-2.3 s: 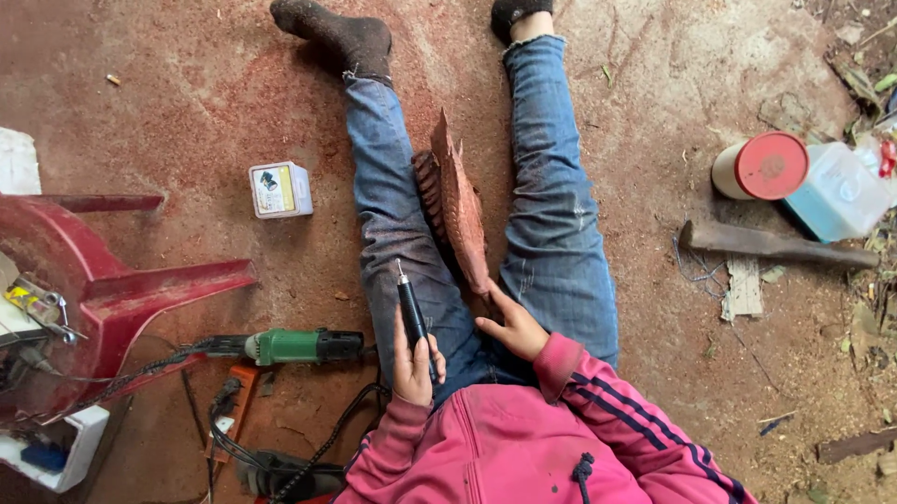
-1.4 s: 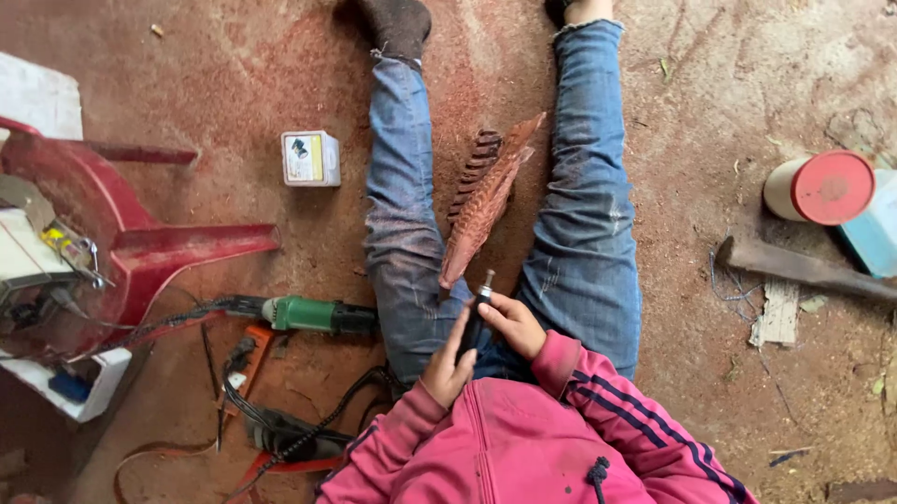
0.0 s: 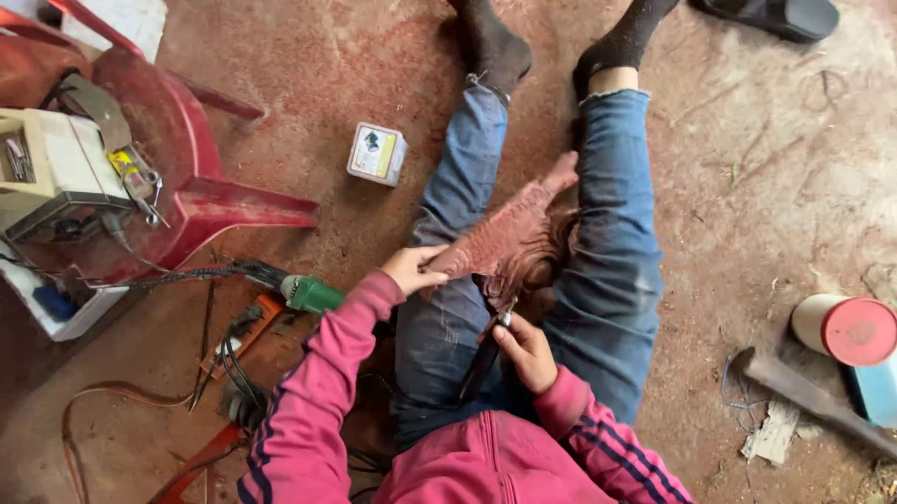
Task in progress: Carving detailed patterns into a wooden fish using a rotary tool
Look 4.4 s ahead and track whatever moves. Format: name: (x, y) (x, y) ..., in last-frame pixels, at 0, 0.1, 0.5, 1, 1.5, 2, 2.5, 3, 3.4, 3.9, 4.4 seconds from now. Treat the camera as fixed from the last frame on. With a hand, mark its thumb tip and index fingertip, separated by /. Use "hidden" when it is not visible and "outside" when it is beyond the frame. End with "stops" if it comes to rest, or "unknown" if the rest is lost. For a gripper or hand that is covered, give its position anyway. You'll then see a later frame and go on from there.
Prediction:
black rotary carving handpiece: (485, 356) (482, 346) (465, 325) (485, 335) stops
left hand: (449, 279)/(451, 246) (449, 280)/(447, 248) (470, 357)/(448, 317) (498, 366)/(481, 335) (502, 366)/(484, 337) (507, 364)/(491, 337) stops
right hand: (490, 328)/(485, 330) (484, 314)/(479, 320) (466, 301)/(459, 300) (470, 300)/(473, 298) (469, 301)/(471, 297) (470, 300)/(472, 296) (463, 301)/(467, 300) stops

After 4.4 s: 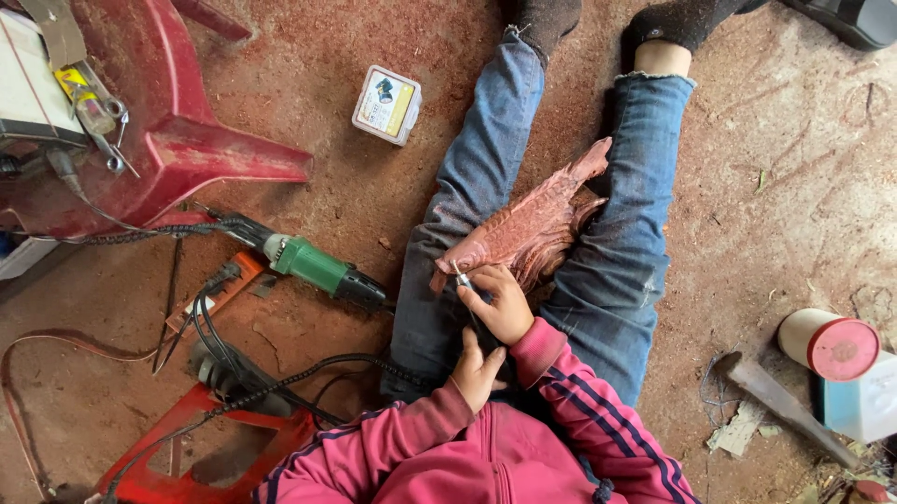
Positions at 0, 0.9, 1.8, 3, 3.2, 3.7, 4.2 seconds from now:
left hand: (501, 351)/(483, 327) (499, 347)/(478, 323) (483, 350)/(463, 323) (484, 351)/(463, 322) (480, 352)/(462, 323) (472, 359)/(463, 325) (469, 359)/(463, 325)

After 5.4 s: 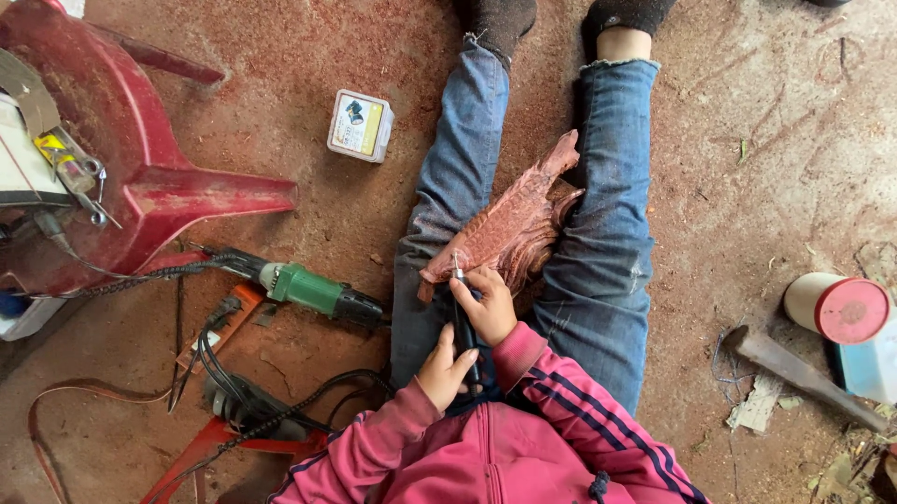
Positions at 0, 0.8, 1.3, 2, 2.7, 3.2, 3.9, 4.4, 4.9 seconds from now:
left hand: (472, 357)/(457, 325) (477, 353)/(461, 322) (479, 353)/(464, 321) (470, 361)/(460, 326) (469, 356)/(457, 324) (466, 358)/(456, 323) (455, 360)/(448, 330) stops

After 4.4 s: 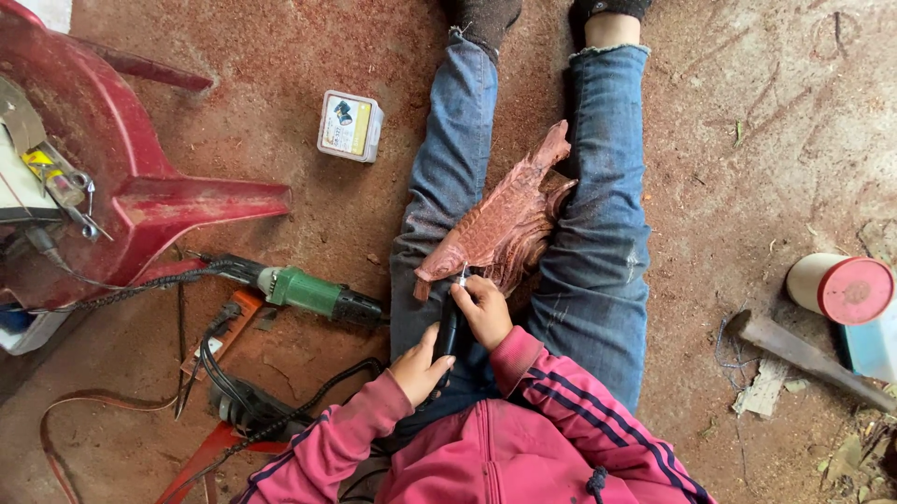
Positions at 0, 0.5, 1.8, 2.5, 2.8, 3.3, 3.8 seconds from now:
black rotary carving handpiece: (448, 330) (450, 331) (460, 329) stops
left hand: (448, 360)/(443, 330) (450, 362)/(445, 330) (476, 358)/(461, 329) (481, 350)/(466, 321) (480, 351)/(470, 323) (480, 349)/(468, 321) (472, 353)/(459, 320)

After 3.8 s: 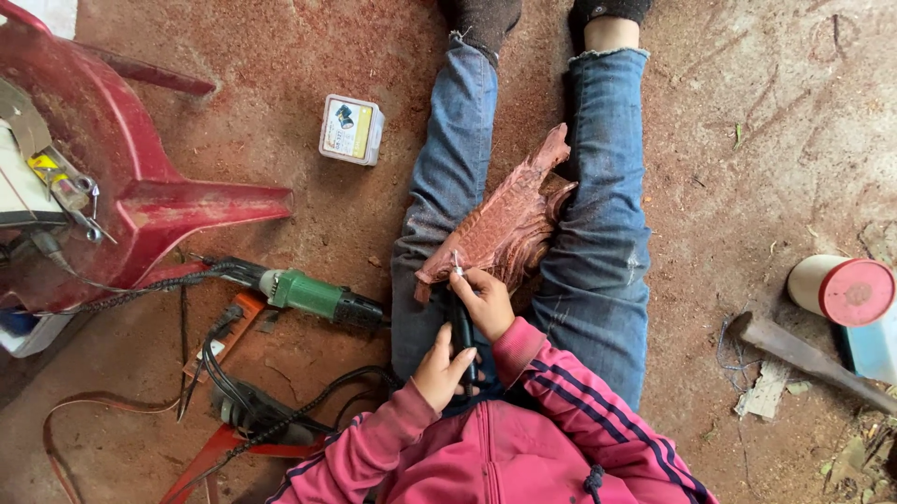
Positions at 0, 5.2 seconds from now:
left hand: (471, 355)/(458, 322) (517, 156)/(532, 136)
right hand: (456, 279)/(454, 290) (501, 186)/(497, 208)

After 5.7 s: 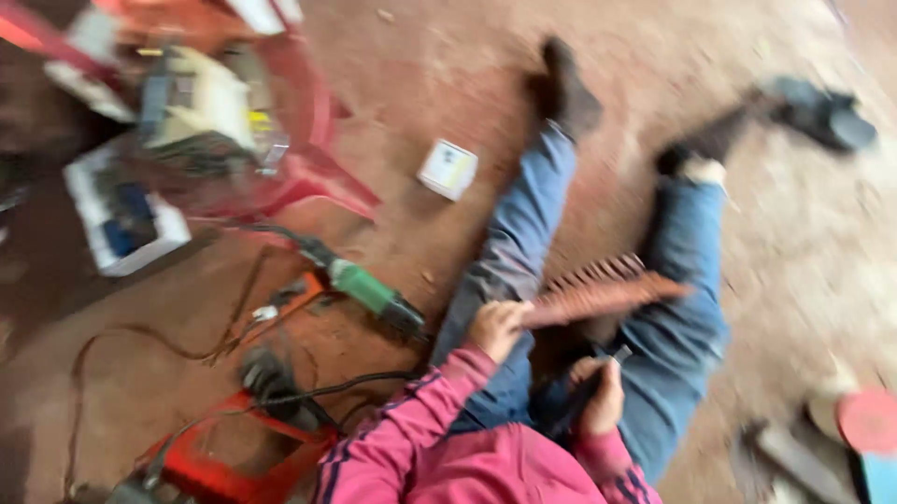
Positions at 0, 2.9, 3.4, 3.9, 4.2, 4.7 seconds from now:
black rotary carving handpiece: (582, 396) hidden hidden hidden (575, 405) (567, 418)
left hand: (521, 328)/(530, 307) (520, 276)/(527, 252) (527, 290)/(533, 271) (555, 327)/(546, 309) (557, 381)/(546, 360) (550, 373)/(536, 383)

